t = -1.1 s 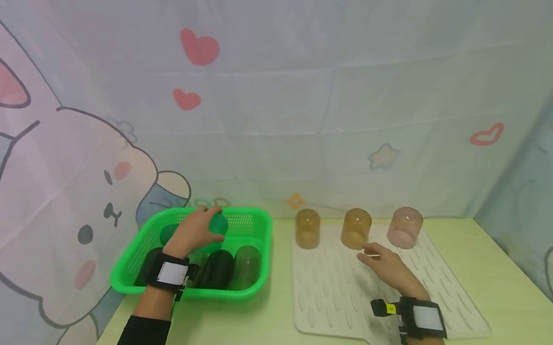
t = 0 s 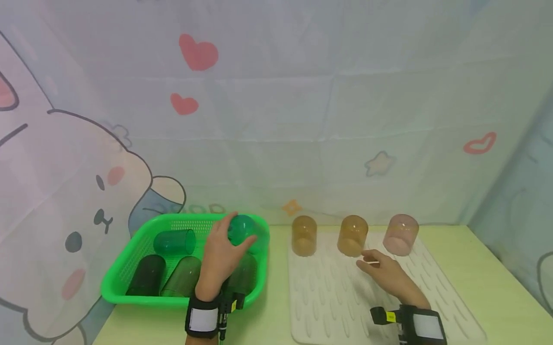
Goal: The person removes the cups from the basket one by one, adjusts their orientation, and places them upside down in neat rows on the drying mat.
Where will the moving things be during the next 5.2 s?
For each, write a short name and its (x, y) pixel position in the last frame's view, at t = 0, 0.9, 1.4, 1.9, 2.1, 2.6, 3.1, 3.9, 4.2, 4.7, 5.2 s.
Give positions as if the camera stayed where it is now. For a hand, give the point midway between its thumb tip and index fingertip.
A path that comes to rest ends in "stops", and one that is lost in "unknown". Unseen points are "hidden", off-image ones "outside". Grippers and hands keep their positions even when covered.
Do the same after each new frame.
teal translucent cup: (243, 231) (294, 247) (306, 255) (311, 261) (310, 263) (312, 260) (323, 253) (307, 260) stops
left hand: (257, 219) (292, 232) (300, 237) (306, 242) (306, 242) (300, 237) (282, 238) (281, 243) (281, 243) (280, 244) (272, 249)
right hand: (359, 251) (336, 249) (325, 251) (320, 257) (319, 259) (319, 256) (327, 245) (313, 253) (313, 253) (314, 256) (336, 252)

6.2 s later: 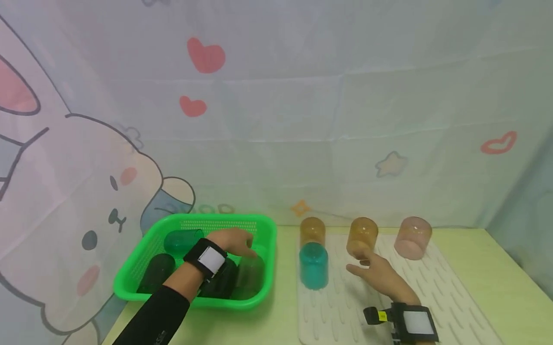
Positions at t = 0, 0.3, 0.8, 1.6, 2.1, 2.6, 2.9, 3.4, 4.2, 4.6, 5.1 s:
pink translucent cup: (249, 275) (249, 275) (249, 275) (246, 273) (246, 266) (244, 259) (247, 248) (254, 246) (278, 240) (289, 243) (311, 254)
left hand: (263, 248) (266, 250) (270, 255) (269, 247) (261, 245) (257, 241) (258, 232) (262, 230) (280, 227) (290, 229) (306, 238)
right hand: (351, 250) (355, 250) (359, 249) (360, 248) (360, 248) (359, 246) (359, 245) (360, 246) (359, 245) (354, 244) (338, 248)

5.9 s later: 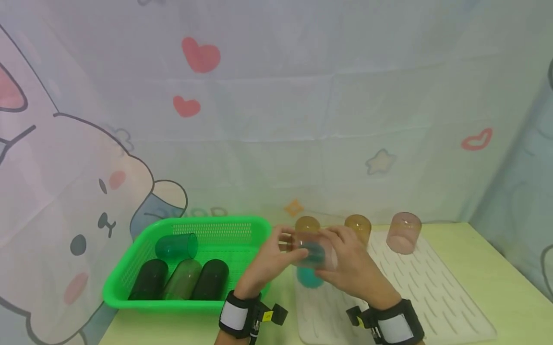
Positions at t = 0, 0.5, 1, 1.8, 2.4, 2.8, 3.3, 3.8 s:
pink translucent cup: (312, 251) (311, 253) (322, 240) (349, 251) (365, 259) stops
left hand: (308, 236) (309, 237) (299, 227) (283, 232) (284, 237) (284, 238) (284, 238) (271, 242)
right hand: (321, 246) (318, 250) (331, 239) unknown

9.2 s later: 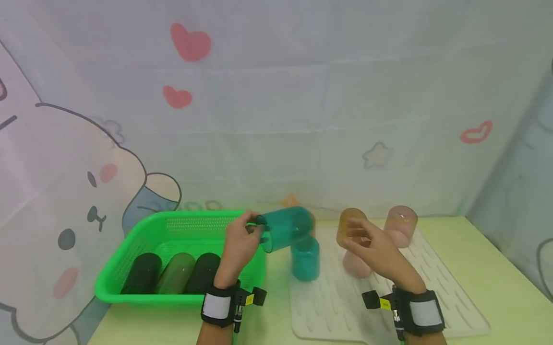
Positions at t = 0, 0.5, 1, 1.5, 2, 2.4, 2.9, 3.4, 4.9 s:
teal translucent cup: hidden (306, 239) (314, 242) (315, 242) (325, 240) (346, 233) (386, 226) (413, 229) (410, 252)

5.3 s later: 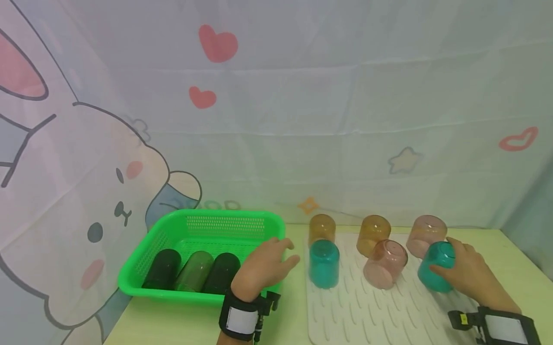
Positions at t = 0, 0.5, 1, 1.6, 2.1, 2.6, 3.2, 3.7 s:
left hand: (303, 247) (307, 249) (314, 258) (289, 261) (263, 258) (246, 255) (252, 253) (249, 258)
right hand: (435, 246) (436, 243) (413, 242) (409, 240) (411, 239) (416, 239) (428, 240) (428, 239)

